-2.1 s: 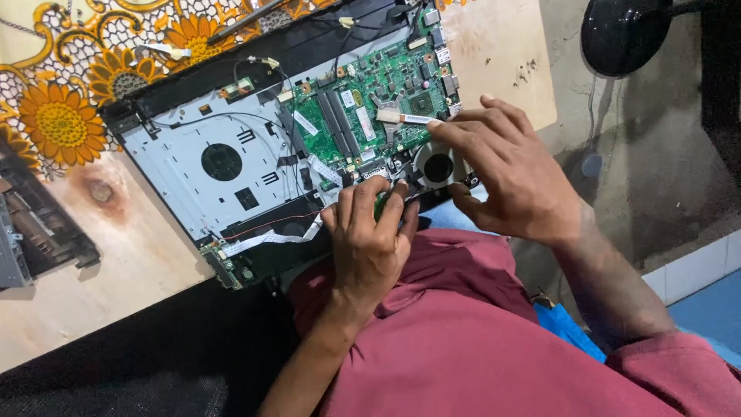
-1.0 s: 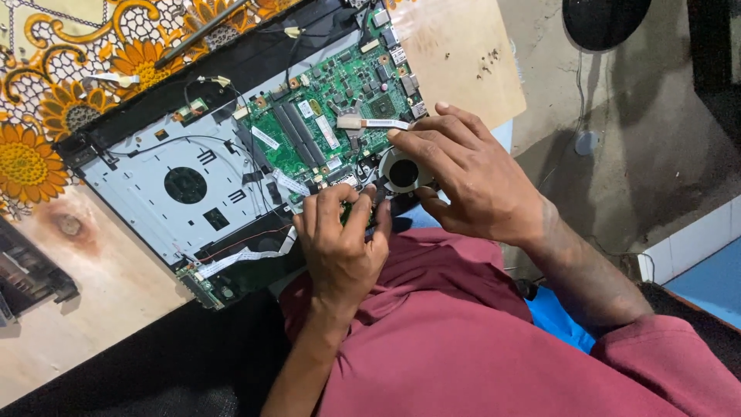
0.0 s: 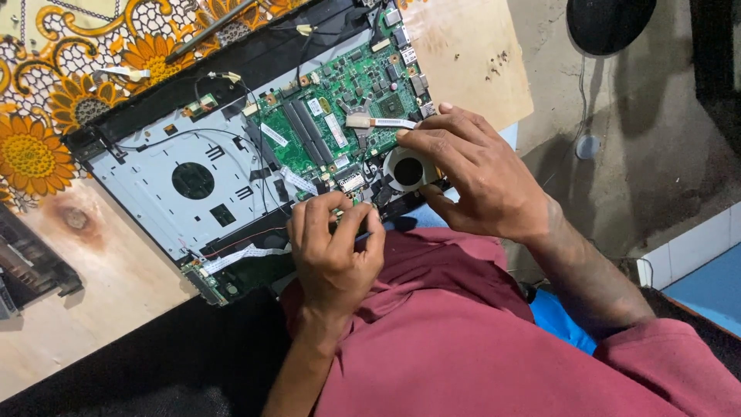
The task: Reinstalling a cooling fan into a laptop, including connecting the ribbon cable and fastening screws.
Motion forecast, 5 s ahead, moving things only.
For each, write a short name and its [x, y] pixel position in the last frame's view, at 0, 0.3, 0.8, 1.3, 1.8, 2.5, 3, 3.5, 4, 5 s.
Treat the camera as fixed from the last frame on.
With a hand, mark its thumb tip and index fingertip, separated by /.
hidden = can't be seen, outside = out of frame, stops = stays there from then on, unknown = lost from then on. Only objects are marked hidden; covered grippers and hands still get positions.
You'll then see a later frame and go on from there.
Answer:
left hand: [366, 208]/[365, 209] [387, 208]/[370, 198] [381, 208]/[372, 201] [382, 209]/[381, 213] [394, 205]/[383, 207] [373, 190]/[362, 164] [362, 182]/[367, 179] [365, 183]/[368, 181] [373, 184]/[376, 181] [363, 191]/[363, 195]

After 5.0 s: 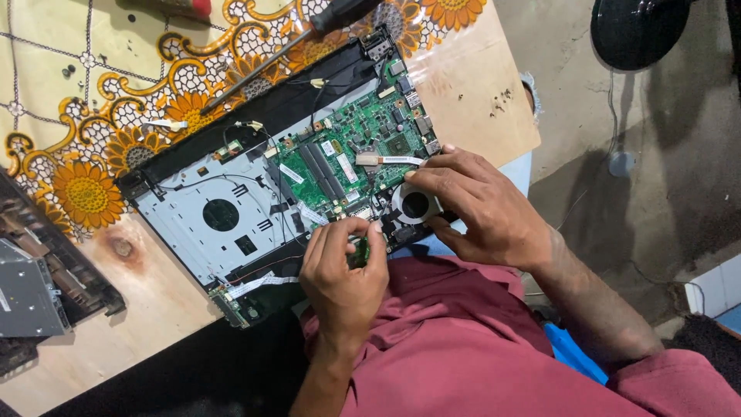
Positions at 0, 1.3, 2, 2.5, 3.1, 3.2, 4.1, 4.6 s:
cooling fan with copper heat pipe: [415, 199] [419, 196] [423, 192] [427, 189] [428, 186] [428, 186] [422, 188] [422, 191]
left hand: [370, 227]/[369, 231] [362, 189]/[364, 180] [368, 188]/[366, 185] [370, 185]/[368, 178] [379, 197]/[371, 191] [378, 196]/[370, 191] [377, 189]/[377, 186] [385, 199]/[385, 201]
right hand: [430, 213]/[410, 179] [432, 212]/[412, 175] [457, 196]/[451, 159] [462, 200]/[455, 157] [467, 194]/[452, 155] [460, 200]/[448, 158] [428, 204]/[420, 165] [422, 209]/[410, 174]

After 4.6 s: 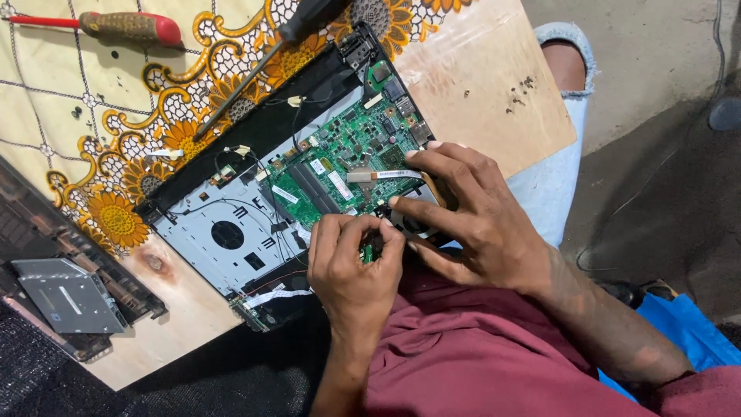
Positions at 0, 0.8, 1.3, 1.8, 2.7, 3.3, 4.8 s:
cooling fan with copper heat pipe: [415, 218] [411, 201] [410, 199] [411, 199] [408, 199] [401, 209] [385, 218]
left hand: [377, 225]/[376, 227] [378, 220]/[375, 215] [378, 221]/[376, 222] [379, 221]/[375, 212] [378, 226]/[383, 224] [381, 230]/[384, 231] [362, 228]/[370, 233]
right hand: [411, 241]/[396, 203] [415, 248]/[387, 206] [416, 247]/[387, 209] [416, 246]/[387, 208] [394, 224]/[392, 209] [375, 241]/[387, 234] [375, 231]/[374, 232]

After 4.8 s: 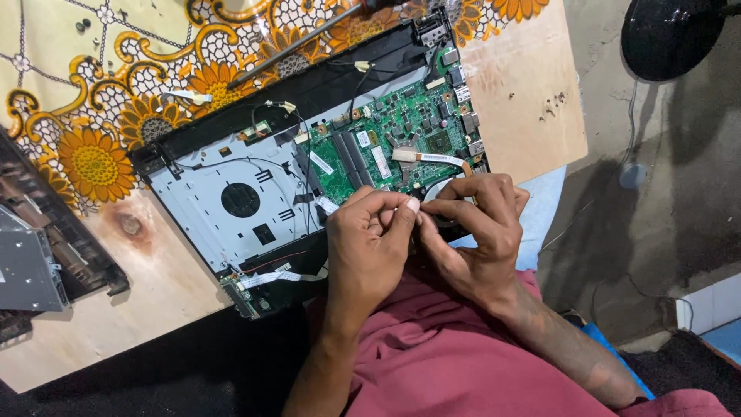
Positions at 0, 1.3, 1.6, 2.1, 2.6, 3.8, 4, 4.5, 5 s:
cooling fan with copper heat pipe: [437, 195] [433, 211] [432, 211] [429, 211] [430, 212] [436, 208] [436, 204] stops
left hand: [412, 202]/[418, 208] [397, 201]/[406, 196] [398, 201]/[405, 196] [395, 201]/[403, 196] [390, 197]/[398, 190] [399, 210]/[404, 198] [396, 209]/[396, 198] [416, 209]/[404, 199] [408, 207]/[413, 197]
right hand: [421, 208]/[422, 208] [420, 195]/[428, 208] [421, 196]/[425, 208] [421, 196]/[423, 208] [418, 192]/[418, 203] [421, 218]/[429, 200] [433, 217]/[430, 218] [437, 198]/[430, 199] [445, 192]/[439, 197]

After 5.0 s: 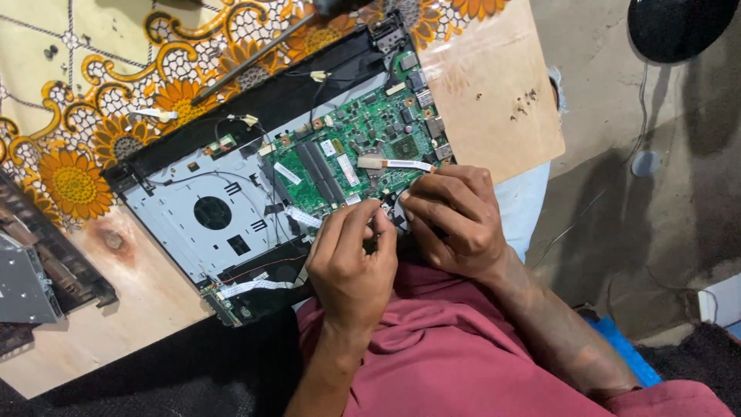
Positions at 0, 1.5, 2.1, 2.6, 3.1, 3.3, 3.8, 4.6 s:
cooling fan with copper heat pipe: [401, 205] [406, 189] [405, 186] [410, 205] [411, 197] [413, 195] [410, 161] [407, 161]
left hand: [375, 214]/[378, 204] [386, 209]/[389, 200] [384, 208]/[386, 207] [385, 206]/[385, 212] [388, 204]/[388, 214] [385, 204]/[389, 210] [395, 197]/[396, 201] [394, 199]/[396, 195]
right hand: [409, 198]/[402, 203] [408, 192]/[407, 194] [403, 189]/[405, 192] [414, 181]/[406, 187] [421, 176]/[412, 184] [429, 179]/[418, 179] [427, 172]/[421, 172] [411, 190]/[410, 184]

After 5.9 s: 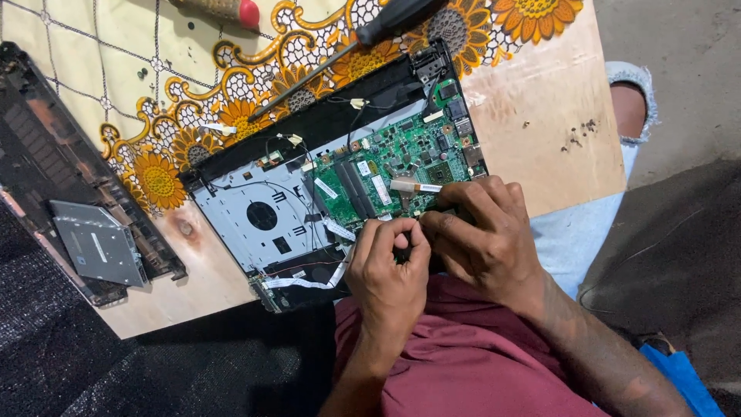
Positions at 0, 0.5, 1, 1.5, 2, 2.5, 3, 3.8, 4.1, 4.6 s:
right hand: [425, 225]/[424, 217] [428, 225]/[420, 218] [436, 224]/[416, 219] [439, 225]/[418, 214] [442, 222]/[424, 223] [437, 218]/[423, 221] [441, 216]/[426, 226] [431, 227]/[425, 223] [429, 225]/[427, 221] [446, 222]/[425, 225]

